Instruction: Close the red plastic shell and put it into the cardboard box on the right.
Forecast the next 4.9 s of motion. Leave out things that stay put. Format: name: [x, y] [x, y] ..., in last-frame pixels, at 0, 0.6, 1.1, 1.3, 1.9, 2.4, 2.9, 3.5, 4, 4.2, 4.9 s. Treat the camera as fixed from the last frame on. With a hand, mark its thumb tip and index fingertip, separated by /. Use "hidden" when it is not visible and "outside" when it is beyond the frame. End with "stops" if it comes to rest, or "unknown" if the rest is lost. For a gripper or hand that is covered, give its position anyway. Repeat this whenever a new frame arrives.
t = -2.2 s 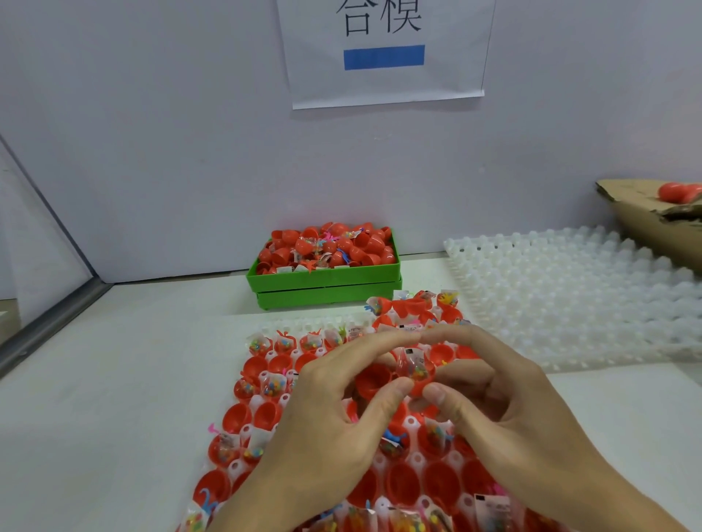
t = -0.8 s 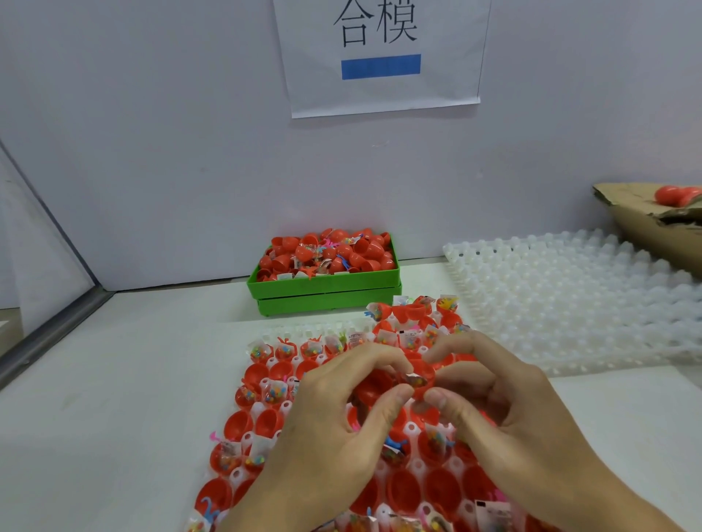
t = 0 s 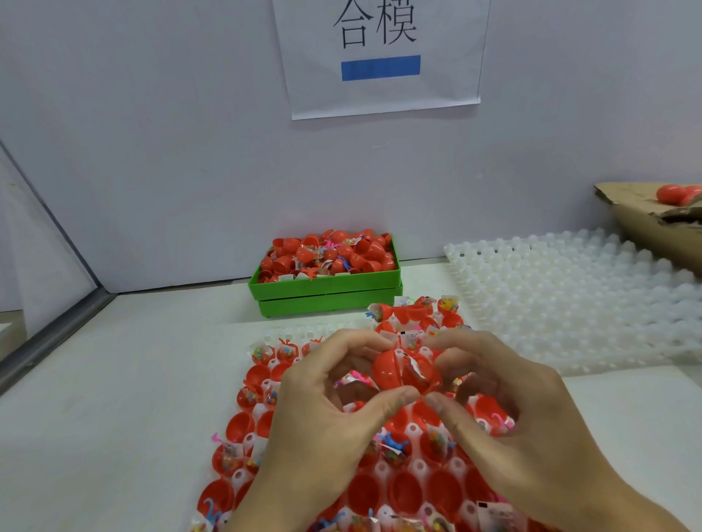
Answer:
red plastic egg shell with toy: [405, 371] [412, 378] [410, 378] [410, 383] [419, 383] [418, 380] [417, 380] [422, 378] stops
left hand: [422, 401]/[402, 348] [429, 398]/[421, 358] [420, 395]/[423, 364] [419, 398]/[424, 368] [429, 404]/[428, 362] [427, 406]/[417, 365] [430, 404]/[415, 364] [414, 380]/[428, 370] [412, 390]/[422, 387] [419, 388]/[427, 382] [423, 396]/[422, 359]
right hand: [428, 395]/[420, 349] [429, 397]/[409, 361] [436, 392]/[412, 373] [432, 396]/[408, 377] [441, 389]/[413, 367] [433, 396]/[418, 366] [429, 396]/[420, 361] [430, 398]/[424, 351] [420, 397]/[421, 354] [431, 397]/[421, 353] [428, 394]/[424, 350]

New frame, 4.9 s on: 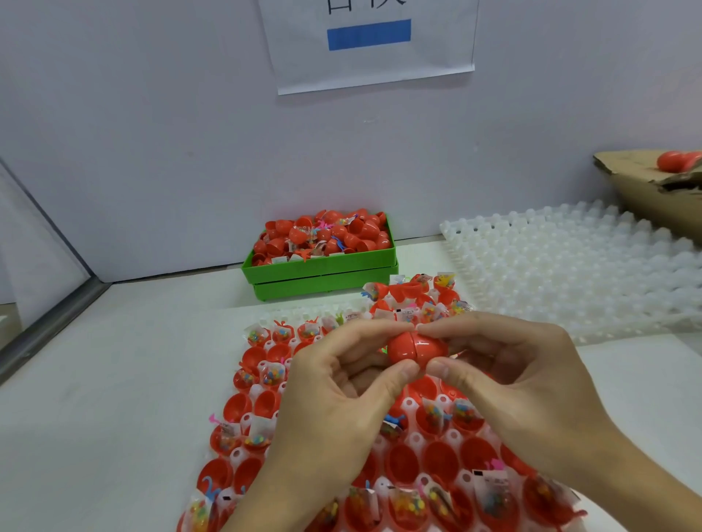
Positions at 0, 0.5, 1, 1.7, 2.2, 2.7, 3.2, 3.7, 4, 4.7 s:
red plastic egg shell with toy: [417, 350] [422, 351] [420, 351] [420, 360] [412, 361] [420, 362] [416, 363] [416, 350] [416, 343] [415, 332]
small white paper slip: hidden hidden hidden hidden hidden hidden hidden hidden [428, 346] [425, 319]
left hand: [417, 369]/[415, 332] [417, 369]/[423, 329] [421, 372]/[423, 328] [430, 382]/[430, 331] [423, 376]/[419, 336] [439, 378]/[437, 320] [422, 356]/[432, 322] [430, 371]/[423, 316] [410, 361]/[411, 320] [400, 346]/[393, 315]
right hand: [422, 367]/[416, 323] [431, 368]/[419, 322] [433, 369]/[419, 325] [426, 369]/[422, 344] [405, 384]/[396, 332] [430, 393]/[403, 337] [421, 371]/[397, 335] [425, 357]/[410, 324] [434, 355]/[420, 334] [451, 327]/[417, 327]

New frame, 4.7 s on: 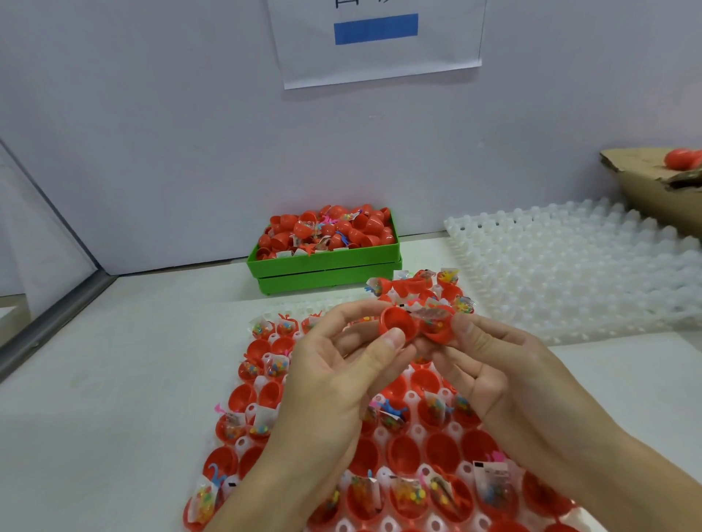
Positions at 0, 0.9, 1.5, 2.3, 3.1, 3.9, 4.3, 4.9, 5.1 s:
red plastic egg shell with toy: [419, 325] [475, 281] [476, 288] [487, 282] [478, 290] [478, 291] [471, 291] [349, 173] [334, 178]
small white paper slip: [429, 313] [404, 323] [411, 322] [370, 268] hidden hidden hidden [289, 172] [291, 178]
left hand: [404, 339]/[397, 308] [330, 302]/[340, 301] [424, 308]/[402, 318] [349, 262]/[362, 258] [414, 339]/[416, 340] [410, 299]/[416, 301] [399, 284]/[402, 278] [314, 186]/[309, 182] [316, 191]/[315, 205]
right hand: [454, 321]/[420, 320] [509, 284]/[486, 277] [510, 291]/[483, 285] [521, 286]/[496, 278] [512, 294]/[486, 288] [511, 295]/[484, 289] [502, 302]/[476, 289] [351, 178]/[357, 163] [345, 192]/[335, 169]

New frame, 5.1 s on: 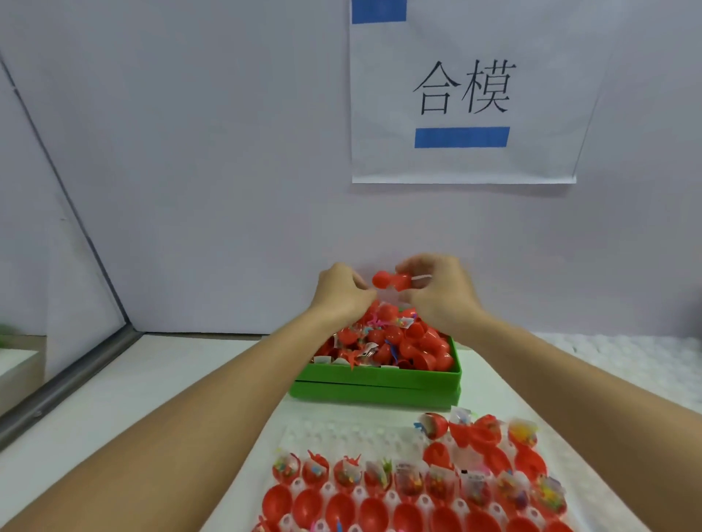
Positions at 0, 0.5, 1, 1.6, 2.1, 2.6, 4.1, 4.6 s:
red plastic egg shell with toy: [392, 281] [395, 293] [394, 307] stops
red plastic egg shell with blue toy: [434, 439] [434, 439] [434, 439] [434, 439] [434, 439] [432, 430] outside outside
left hand: [368, 290]/[366, 308] [337, 298]/[353, 286] [365, 288]/[370, 296] [415, 524]/[436, 525] [386, 421]/[398, 414] [376, 412]/[385, 404] outside outside
right hand: [402, 299]/[395, 273] [415, 306]/[390, 289] [461, 301]/[428, 278] [588, 492]/[560, 485] [442, 411]/[440, 403] [430, 406]/[424, 408] outside outside

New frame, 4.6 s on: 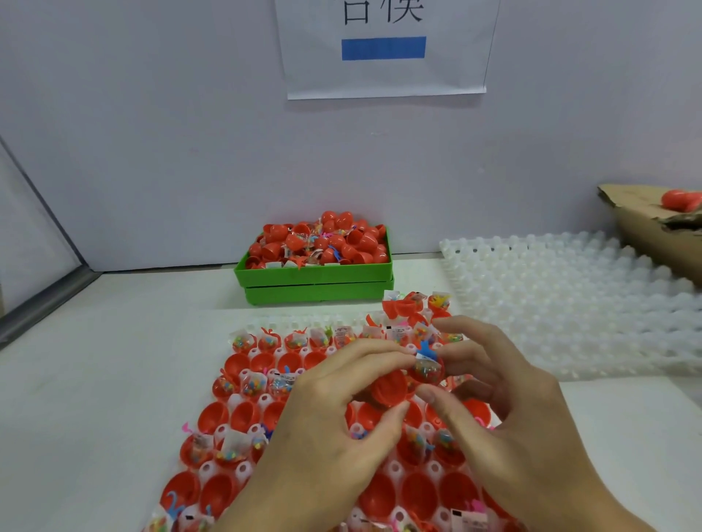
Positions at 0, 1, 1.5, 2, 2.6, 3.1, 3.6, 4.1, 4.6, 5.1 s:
red plastic egg shell with blue toy: [408, 378] [416, 379] [414, 382] [416, 379] [419, 372] [420, 378] [418, 381] [428, 384] [414, 373] [408, 370]
left hand: [406, 399]/[428, 356] [440, 409]/[430, 345] [413, 394]/[416, 390] [410, 383]/[421, 387] [428, 405]/[424, 350] [434, 411]/[433, 348] [432, 411]/[428, 351] [442, 425]/[436, 361] [427, 392]/[420, 336] [408, 380]/[420, 336]
right hand: [419, 389]/[427, 329] [423, 396]/[413, 358] [418, 401]/[408, 357] [415, 404]/[413, 359] [420, 394]/[417, 348] [421, 401]/[421, 358] [419, 399]/[419, 359] [404, 403]/[402, 366] [418, 388]/[392, 349] [410, 388]/[391, 345]

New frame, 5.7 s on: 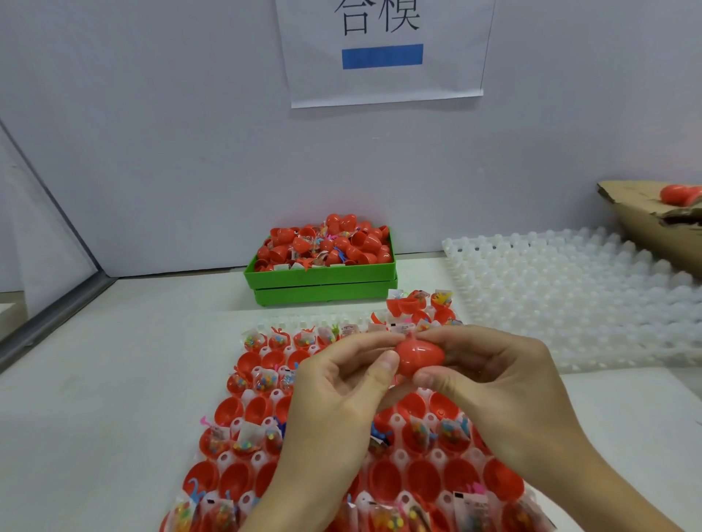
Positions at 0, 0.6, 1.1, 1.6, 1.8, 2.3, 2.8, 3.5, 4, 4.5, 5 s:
red plastic egg shell with blue toy: [418, 356] [415, 360] [417, 364] [415, 372] [421, 371] [416, 377] [388, 353] [403, 357] [458, 344] [574, 224] outside
left hand: [398, 359]/[413, 341] [408, 346]/[416, 343] [435, 383]/[429, 349] [437, 396]/[413, 379] [450, 406]/[426, 353] [422, 403]/[443, 356] [416, 381]/[405, 326] [408, 376]/[403, 347] [406, 377]/[408, 359] [398, 377]/[413, 367] [396, 393]/[426, 397]
right hand: [415, 382]/[410, 336] [428, 368]/[406, 341] [436, 358]/[414, 352] [413, 377]/[395, 343] [412, 390]/[393, 343] [437, 394]/[392, 334] [429, 360]/[402, 336] [406, 381]/[397, 342] [459, 358]/[457, 336] [582, 215]/[566, 228] [606, 224]/[595, 209]

